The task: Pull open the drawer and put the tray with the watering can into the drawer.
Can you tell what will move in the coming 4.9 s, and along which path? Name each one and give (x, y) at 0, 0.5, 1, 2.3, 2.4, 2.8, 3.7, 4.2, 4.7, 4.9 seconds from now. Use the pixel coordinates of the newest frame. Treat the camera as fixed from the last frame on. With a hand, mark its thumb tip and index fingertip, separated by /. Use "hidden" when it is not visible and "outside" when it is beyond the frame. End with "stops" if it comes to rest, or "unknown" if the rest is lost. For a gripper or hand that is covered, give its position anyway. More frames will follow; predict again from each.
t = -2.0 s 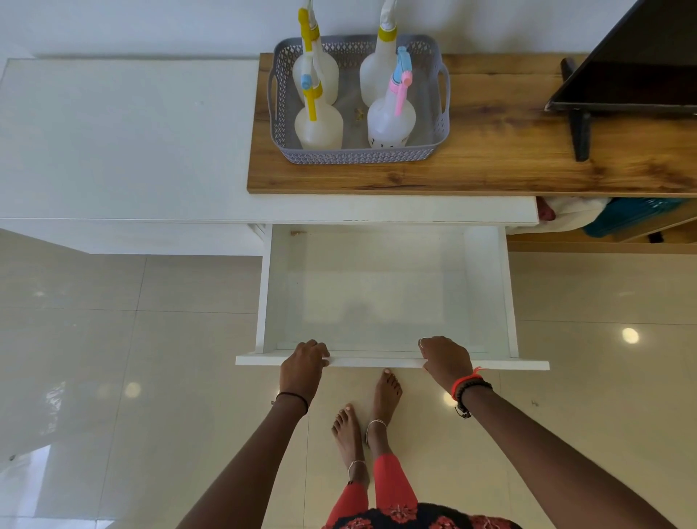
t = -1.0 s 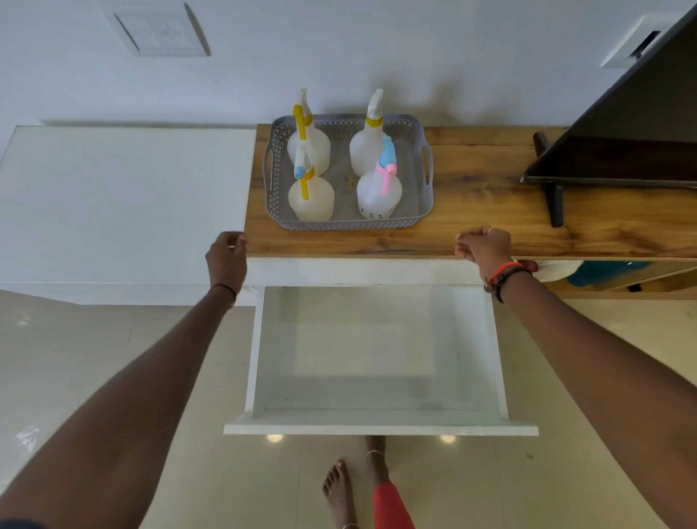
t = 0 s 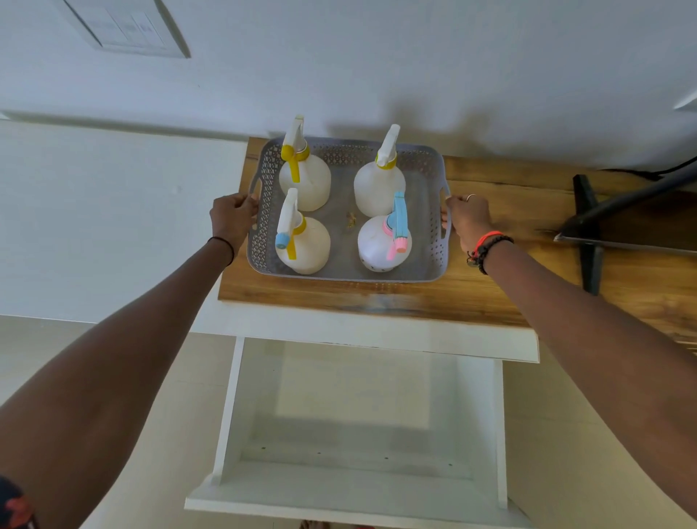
gray plastic tray with four spray bottles: (350, 212) (349, 218) (346, 234) (338, 325) (339, 334) (342, 371) (360, 450) (363, 450) (366, 441) (367, 438)
left hand: (254, 195)/(262, 205) (249, 202)/(257, 213) (243, 218)/(253, 231) (216, 308)/(223, 325) (215, 316)/(222, 334) (217, 353)/(228, 365) (239, 440)/(248, 447) (252, 441)/(260, 445) (262, 430)/(268, 433) (263, 428)/(270, 434)
right hand: (451, 203)/(441, 205) (456, 217)/(445, 214) (452, 236)/(443, 232) (458, 335)/(453, 324) (459, 344)/(454, 333) (467, 380)/(462, 370) (484, 455)/(480, 438) (476, 453)/(473, 438) (472, 442)/(470, 428) (469, 439)/(467, 426)

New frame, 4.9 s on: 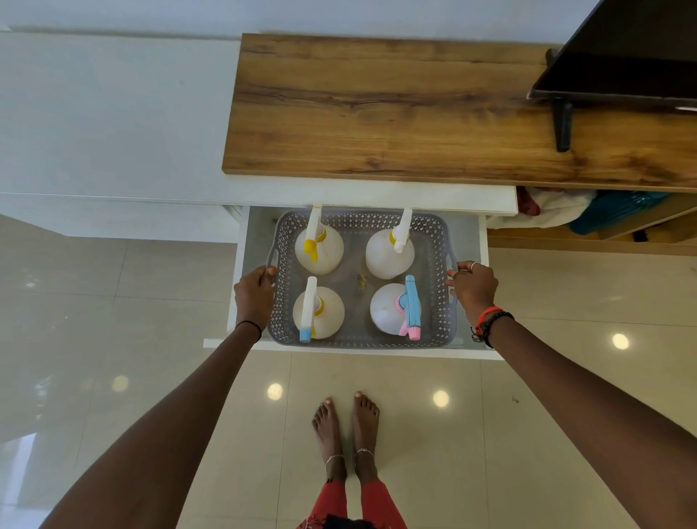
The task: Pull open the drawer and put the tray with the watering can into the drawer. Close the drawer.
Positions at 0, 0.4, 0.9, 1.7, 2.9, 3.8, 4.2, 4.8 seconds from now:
gray plastic tray with four spray bottles: (363, 279) (356, 279) (349, 265) (347, 251) (351, 241) stops
white drawer: (362, 282) (362, 282) (362, 282) (362, 282) (362, 282) (362, 282) (362, 281) (364, 254)
left hand: (269, 268)/(275, 280) (273, 269)/(280, 280) (280, 267)/(286, 275) (289, 260)/(294, 270) (291, 264)/(287, 262) (285, 346)/(289, 357) (297, 342)/(296, 348) (288, 289)/(290, 296)
right hand: (455, 274)/(454, 269) (448, 275)/(445, 272) (436, 272)/(434, 270) (426, 265)/(426, 263) (432, 267)/(431, 262) (420, 344)/(424, 349) (421, 349)/(418, 345) (428, 299)/(420, 301)

